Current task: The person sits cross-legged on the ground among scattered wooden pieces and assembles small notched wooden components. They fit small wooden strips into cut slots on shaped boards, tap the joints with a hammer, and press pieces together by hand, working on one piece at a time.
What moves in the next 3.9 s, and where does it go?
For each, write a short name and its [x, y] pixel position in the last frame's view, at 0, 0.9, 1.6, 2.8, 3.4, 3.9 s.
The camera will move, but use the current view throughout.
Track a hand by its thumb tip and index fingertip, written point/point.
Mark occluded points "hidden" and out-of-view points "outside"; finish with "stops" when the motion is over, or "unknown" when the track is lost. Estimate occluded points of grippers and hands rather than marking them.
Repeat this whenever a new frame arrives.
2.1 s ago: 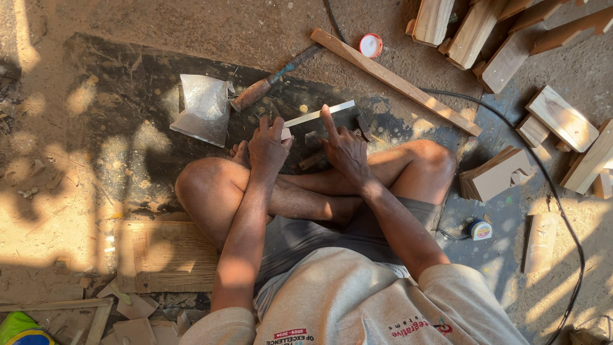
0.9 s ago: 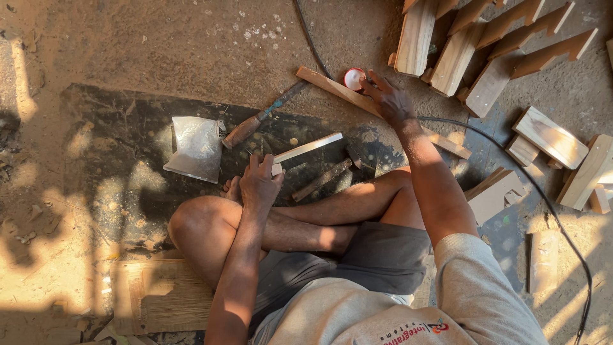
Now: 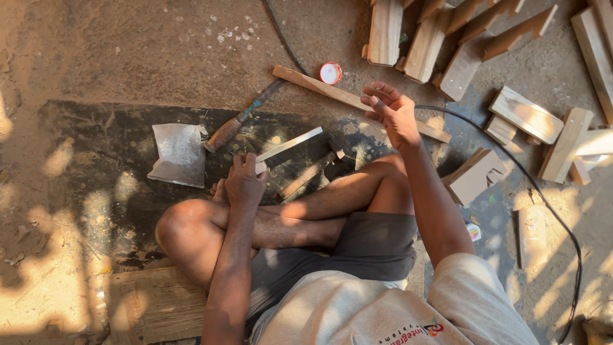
notched MDF board: hidden [482, 177] [486, 171] [336, 101] [291, 107] [294, 107]
left hand: [268, 171]/[253, 158] [260, 169]/[248, 148] [265, 167]/[252, 146] [278, 163]/[266, 139] [300, 158]/[291, 129] [297, 147]/[295, 133]
right hand: [374, 98]/[375, 82] [448, 178]/[523, 187] [451, 181]/[518, 179] [354, 116]/[380, 83] [312, 117]/[326, 87] [310, 117]/[326, 87]

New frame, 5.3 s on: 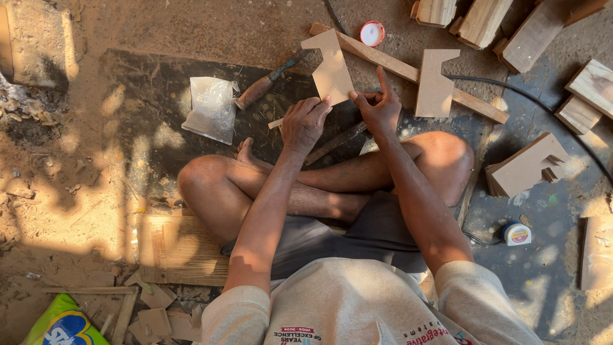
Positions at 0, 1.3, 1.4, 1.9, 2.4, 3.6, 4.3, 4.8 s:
notched MDF board: [331, 67] [330, 62] [330, 61] [332, 62] [330, 65] [323, 77] stops
left hand: [332, 105]/[331, 94] [164, 195]/[150, 187] [187, 189]/[175, 179] [261, 124]/[258, 118] [261, 92]/[257, 95] [309, 102]/[306, 95] [330, 109]/[325, 96] [328, 110]/[324, 98]
right hand: [349, 90]/[382, 59] [350, 85]/[375, 53] [349, 85]/[375, 53] [352, 84]/[377, 55] [354, 90]/[376, 61] [346, 101]/[367, 76] [345, 107]/[367, 84] [345, 107]/[363, 85]

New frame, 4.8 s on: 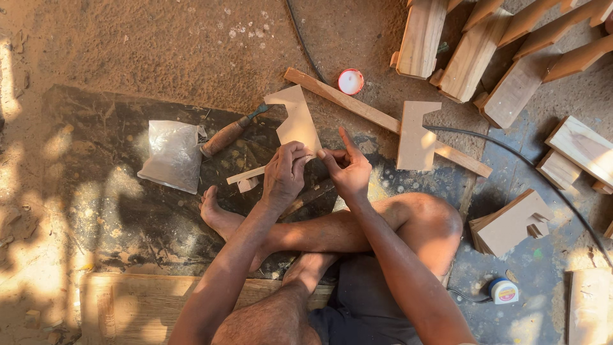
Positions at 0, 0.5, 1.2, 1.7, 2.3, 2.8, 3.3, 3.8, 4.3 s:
hammer with wooden handle: [312, 196] [312, 196] [312, 196] [312, 196] [315, 195] [348, 168] [378, 175] [403, 148] [341, 162]
left hand: [303, 158]/[299, 146] [307, 156]/[306, 150] [307, 157]/[310, 154] [310, 158]/[313, 157] [310, 159]/[312, 155] [310, 160]/[313, 156] [309, 159]/[312, 155] [313, 157]/[310, 151] [314, 155]/[308, 144]

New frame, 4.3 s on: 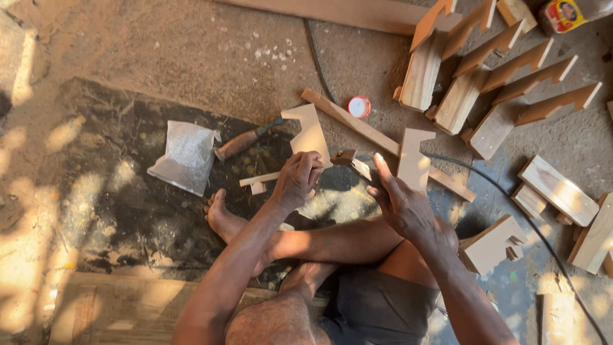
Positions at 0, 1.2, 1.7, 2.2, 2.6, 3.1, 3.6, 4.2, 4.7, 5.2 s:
hammer with wooden handle: [360, 169] [350, 173] [362, 173] [346, 175] [358, 148] [346, 141] [356, 149] [353, 146] [353, 145] [340, 147]
left hand: [321, 170]/[317, 159] [318, 169]/[316, 161] [318, 168]/[316, 162] [316, 169]/[315, 161] [318, 171]/[315, 163] [317, 182]/[316, 151] [313, 178]/[315, 154] stops
right hand: [370, 192]/[376, 159] [358, 192]/[359, 165] [361, 192]/[366, 165] [355, 195]/[356, 168] [342, 171]/[353, 164] [328, 166]/[336, 163] [334, 171]/[338, 166] [329, 169]/[337, 165] [328, 167]/[341, 157] [323, 173]/[339, 159]

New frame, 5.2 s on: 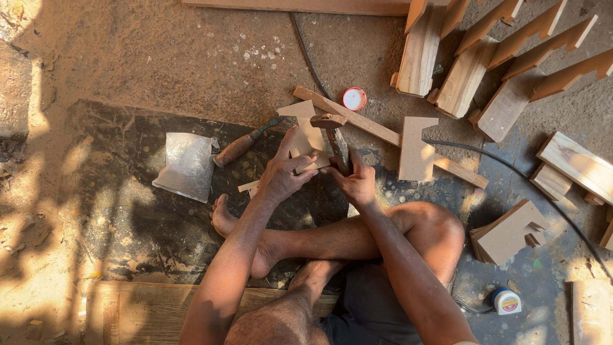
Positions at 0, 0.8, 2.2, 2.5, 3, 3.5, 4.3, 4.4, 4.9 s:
hammer with wooden handle: [336, 142] [340, 141] [349, 135] [350, 135] [346, 161] [353, 160] [357, 164] [338, 170] [341, 165]
right hand: [325, 169]/[340, 153] [333, 166]/[340, 154] [332, 159]/[344, 157] [332, 159]/[345, 153] [352, 186]/[367, 147] [358, 186]/[361, 156] [360, 190]/[367, 161] [352, 189]/[352, 161] [356, 188]/[350, 161]

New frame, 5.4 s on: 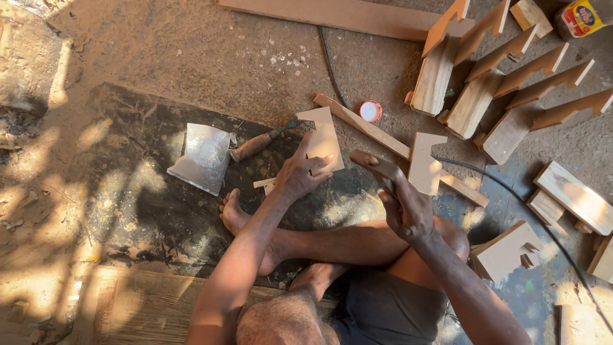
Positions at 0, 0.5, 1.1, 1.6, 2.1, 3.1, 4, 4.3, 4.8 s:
hammer with wooden handle: [380, 170] [350, 177] [373, 173] [353, 171] [362, 139] [351, 141] stops
left hand: [328, 177]/[328, 162] [329, 176]/[329, 160] [329, 176]/[331, 160] [328, 174]/[329, 160] [332, 180]/[323, 145] [318, 182]/[314, 137] [229, 167]/[223, 162] [233, 169]/[229, 164] [234, 167]/[234, 154]
right hand: [375, 195]/[388, 172] [365, 197]/[361, 170] [370, 196]/[375, 178] [362, 193]/[361, 164] [344, 161]/[371, 130] [339, 164]/[359, 132] stops

